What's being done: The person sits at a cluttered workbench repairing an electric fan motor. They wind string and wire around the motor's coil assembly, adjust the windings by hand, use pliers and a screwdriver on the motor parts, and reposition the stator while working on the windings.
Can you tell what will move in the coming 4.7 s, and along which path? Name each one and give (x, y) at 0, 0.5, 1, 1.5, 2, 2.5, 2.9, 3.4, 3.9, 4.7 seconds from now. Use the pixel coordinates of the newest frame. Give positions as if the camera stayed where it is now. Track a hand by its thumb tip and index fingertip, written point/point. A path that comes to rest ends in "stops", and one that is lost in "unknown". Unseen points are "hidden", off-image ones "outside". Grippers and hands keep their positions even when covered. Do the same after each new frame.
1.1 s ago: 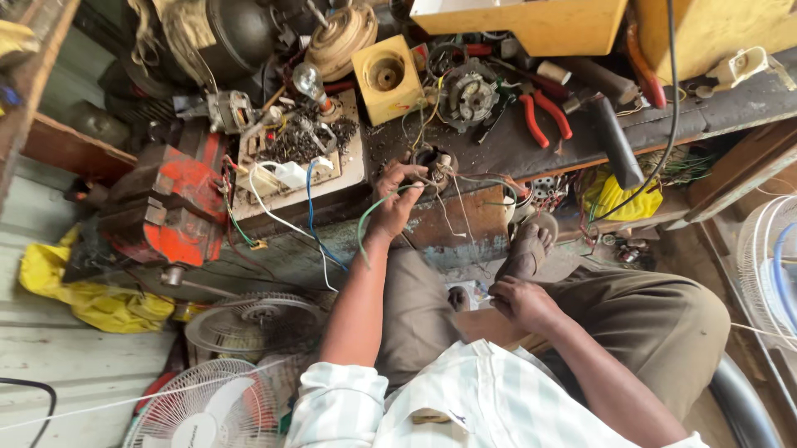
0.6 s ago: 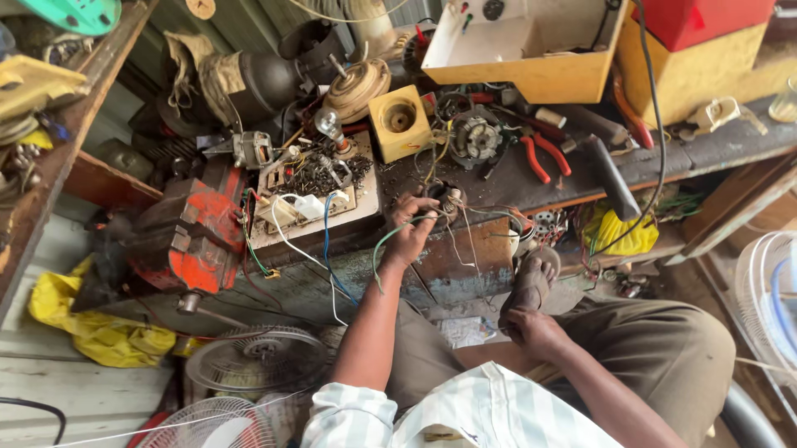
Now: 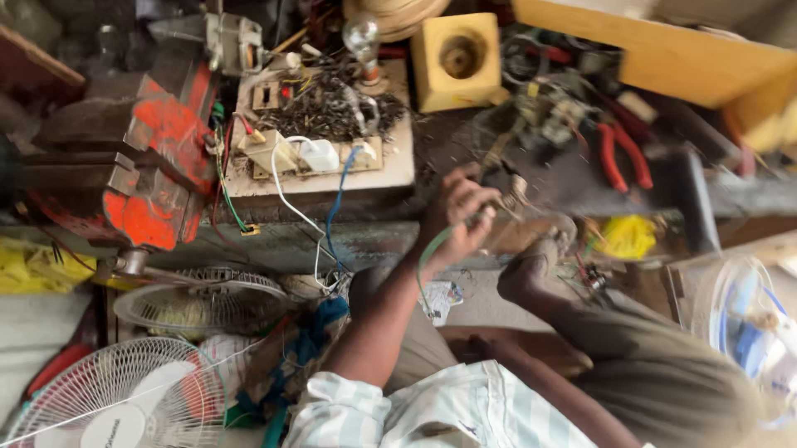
left hand: (490, 210)/(496, 196) (500, 233)/(504, 198) (487, 226)/(496, 195) (483, 216)/(492, 191) (490, 218)/(493, 195) (497, 212)/(496, 189) (493, 214)/(496, 193) (489, 216)/(489, 196) stops
right hand: (473, 318)/(476, 295) (444, 263)/(445, 250) (473, 276)/(476, 258) (478, 292)/(472, 265) (488, 284)/(479, 274) (513, 293)/(509, 279) (519, 281)/(515, 262) (519, 253)/(523, 237) (515, 246)/(517, 227) (520, 236)/(515, 211)

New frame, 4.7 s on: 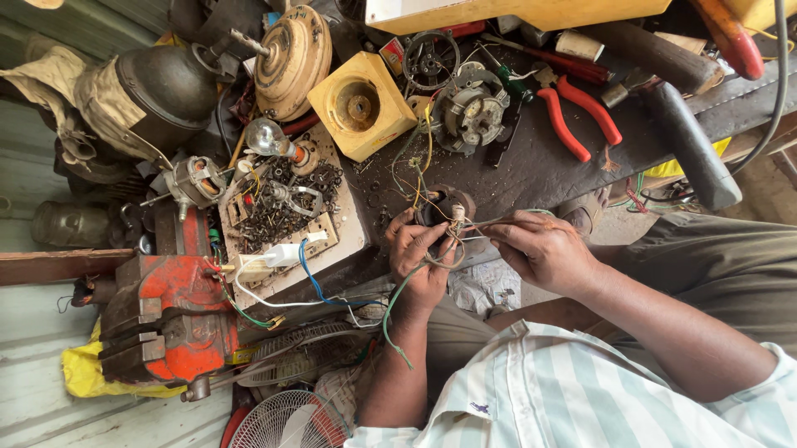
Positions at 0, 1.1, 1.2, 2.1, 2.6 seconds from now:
right hand: (499, 249)/(482, 228) (485, 260)/(480, 241) (484, 263)/(478, 241) (488, 270)/(476, 249) (488, 270)/(477, 251)

